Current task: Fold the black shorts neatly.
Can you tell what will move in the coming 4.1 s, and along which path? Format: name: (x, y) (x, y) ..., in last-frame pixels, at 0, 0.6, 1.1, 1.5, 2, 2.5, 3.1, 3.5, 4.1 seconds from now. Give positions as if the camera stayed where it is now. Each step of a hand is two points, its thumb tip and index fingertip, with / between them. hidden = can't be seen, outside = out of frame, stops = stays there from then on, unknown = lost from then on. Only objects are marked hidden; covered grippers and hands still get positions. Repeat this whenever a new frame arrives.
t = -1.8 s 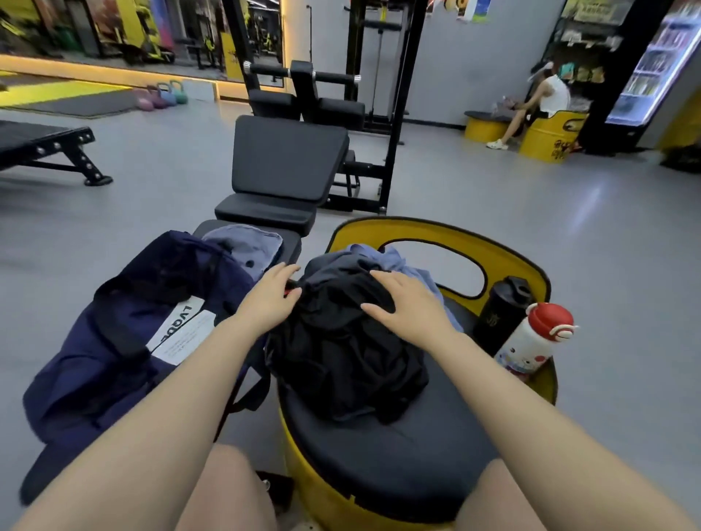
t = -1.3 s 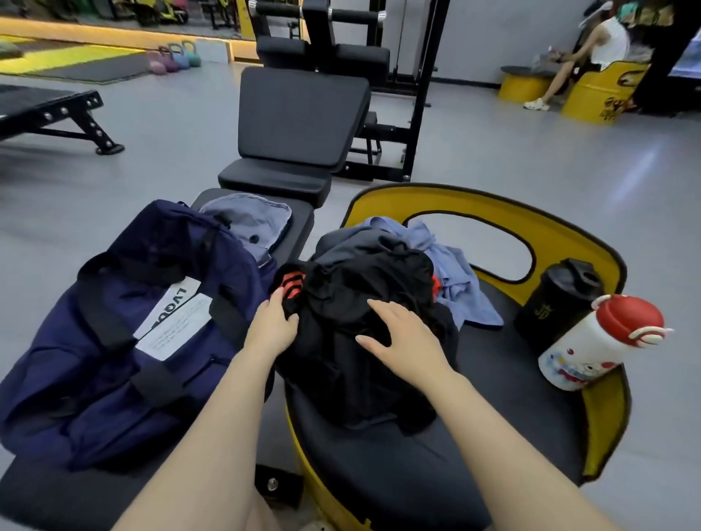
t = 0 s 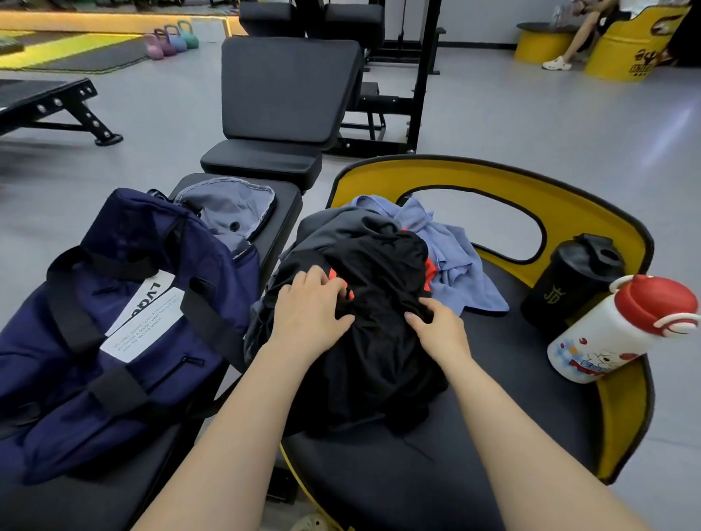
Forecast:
black shorts with red stripes: (367, 334) (358, 351) (366, 356) (370, 360) (362, 356) (371, 362) (390, 398) (379, 433) outside
left hand: (352, 307)/(344, 287) (355, 279)/(348, 273) (363, 317)/(380, 306) (374, 286)/(384, 236) (370, 269)/(380, 256) (352, 259)/(357, 253) (325, 298)/(336, 293) (313, 313)/(327, 291) (143, 288)/(243, 245)
right hand: (407, 309)/(418, 297) (346, 323)/(338, 313) (400, 292)/(392, 258) (406, 277)/(381, 256) (406, 340)/(405, 286) (434, 343)/(436, 324) (484, 434)/(467, 402) (506, 455)/(508, 394) outside/(626, 450)

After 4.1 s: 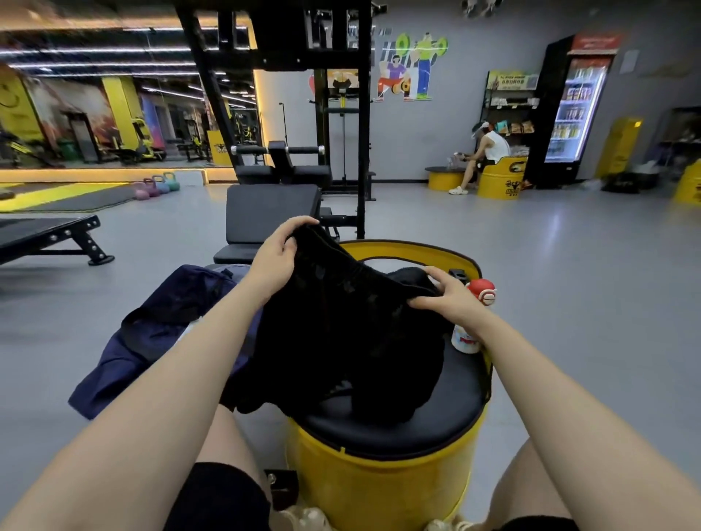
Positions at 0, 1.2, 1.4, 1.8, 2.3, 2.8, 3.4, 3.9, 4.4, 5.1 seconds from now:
black shorts with red stripes: (345, 334) (394, 389) (385, 392) (382, 390) (374, 376) (372, 374) (375, 385) (375, 385) (383, 381) (411, 389)
left hand: (291, 239)/(318, 222) (319, 284)/(324, 272) (316, 286)/(323, 287) (317, 292)/(314, 288) (322, 283)/(317, 283) (332, 281)/(335, 272) (344, 376)/(338, 366) (322, 349)/(320, 333) (325, 323)/(324, 314) (404, 320)/(397, 311)
right hand: (407, 302)/(406, 276) (478, 256)/(484, 259) (463, 274)/(463, 273) (433, 292)/(437, 283) (411, 289)/(414, 285) (397, 293)/(403, 285) (387, 370)/(390, 360) (380, 369)/(384, 353) (322, 299)/(326, 307) (406, 297)/(401, 301)

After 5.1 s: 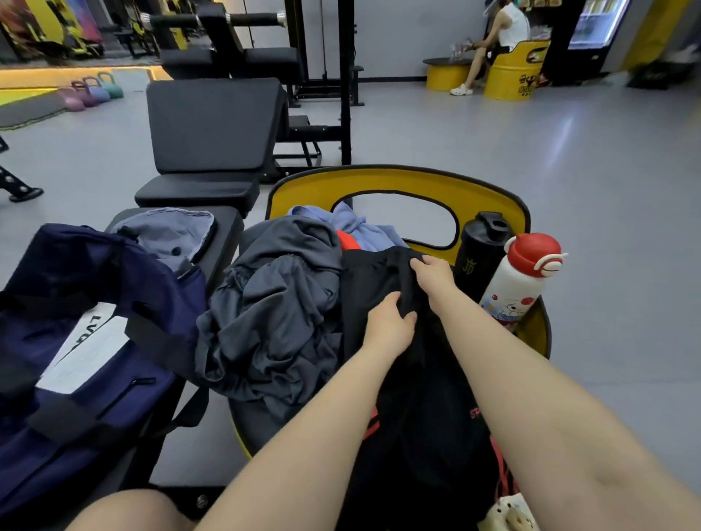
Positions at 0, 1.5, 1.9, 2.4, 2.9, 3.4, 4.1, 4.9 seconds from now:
black shorts with red stripes: (416, 383) (423, 396) (422, 389) (413, 383) (409, 384) (421, 397) (404, 395) (406, 389)
left hand: (413, 307)/(400, 287) (380, 376)/(378, 373) (378, 304)/(361, 291) (372, 292)/(368, 291) (374, 277)/(358, 290) (373, 344)/(355, 339) (368, 335)/(341, 322) (351, 453)/(339, 444)
right hand: (412, 261)/(405, 266) (455, 359)/(466, 346) (427, 302)/(444, 298) (423, 287)/(426, 283) (415, 283)/(427, 276) (445, 343)/(458, 334) (461, 357)/(467, 360) (500, 445)/(507, 456)

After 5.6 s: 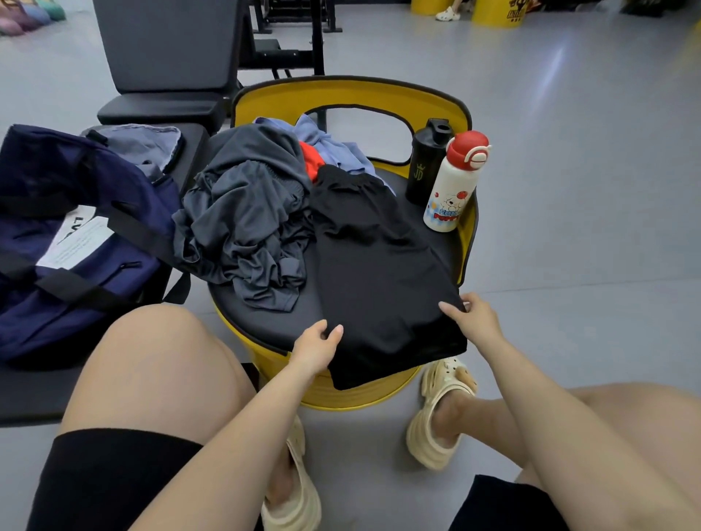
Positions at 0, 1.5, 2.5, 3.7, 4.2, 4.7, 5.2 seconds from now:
black shorts with red stripes: (378, 279) (386, 291) (356, 345) (359, 415) (362, 334) (361, 275) (359, 251)
left hand: (339, 325)/(329, 325) (344, 355)/(348, 348) (297, 373)/(299, 358) (282, 363)/(279, 361) (285, 278)/(284, 280) (287, 227)/(286, 248) (293, 209)/(294, 232)
right hand: (444, 302)/(453, 303) (453, 318)/(453, 312) (433, 374)/(430, 369) (473, 360)/(462, 347) (452, 290)/(447, 283) (433, 234)/(433, 252) (422, 208)/(434, 214)

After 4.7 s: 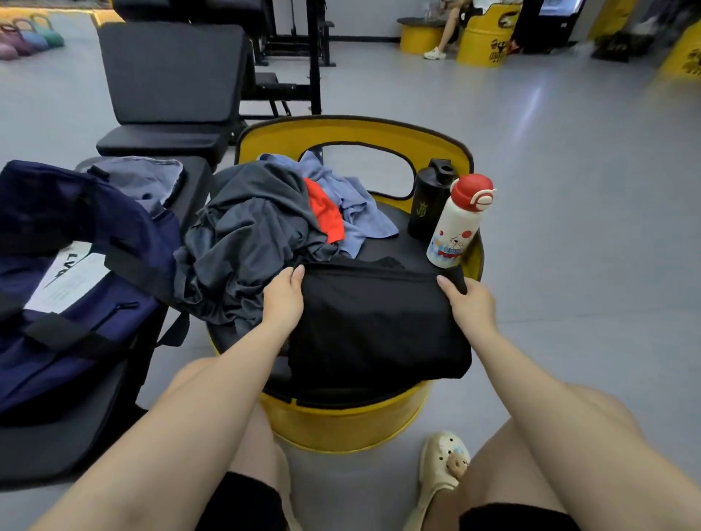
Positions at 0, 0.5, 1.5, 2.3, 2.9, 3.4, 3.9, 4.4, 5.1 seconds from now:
black shorts with red stripes: (378, 325) (370, 295) (378, 304) (378, 304) (386, 307) (359, 302) (339, 295) (347, 301) (350, 309)
left hand: (295, 267)/(294, 290) (299, 247)/(299, 270) (359, 303)/(351, 277) (374, 306)/(363, 282) (375, 309)/(367, 286) (348, 247)/(355, 241) (314, 271)/(306, 262) (349, 279)/(341, 275) (332, 285)/(333, 281)
right hand: (442, 275)/(442, 293) (429, 247)/(439, 252) (378, 299)/(382, 275) (424, 309)/(440, 294) (410, 294)/(423, 299) (364, 280)/(361, 267) (327, 304)/(321, 307) (347, 317)/(335, 310) (345, 303)/(352, 278)

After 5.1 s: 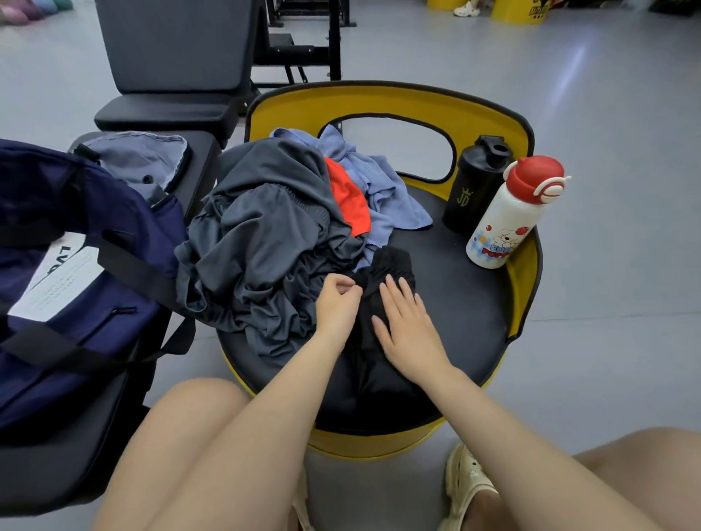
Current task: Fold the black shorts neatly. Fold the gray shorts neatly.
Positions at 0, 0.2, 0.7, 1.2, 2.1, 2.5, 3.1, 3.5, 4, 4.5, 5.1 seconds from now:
black shorts with red stripes: (381, 326) (377, 331) (383, 330) (402, 308) (426, 292) (449, 275) (455, 272) (442, 274) stops
left hand: (357, 290)/(359, 284) (352, 290)/(348, 277) (384, 274)/(364, 271) (357, 273)/(346, 280) (404, 294)/(399, 261) (431, 281)/(423, 249) (434, 277)/(427, 247) (414, 261)/(418, 230) (295, 251)/(296, 207) (265, 264)/(278, 255) (246, 255)/(265, 245)
right hand: (373, 314)/(381, 281) (363, 331)/(366, 303) (357, 359)/(348, 317) (420, 326)/(393, 314) (439, 299)/(443, 267) (463, 289)/(472, 261) (465, 287)/(482, 263) (454, 270)/(476, 245) (348, 227)/(366, 185) (290, 220)/(313, 199) (282, 266)/(290, 244)

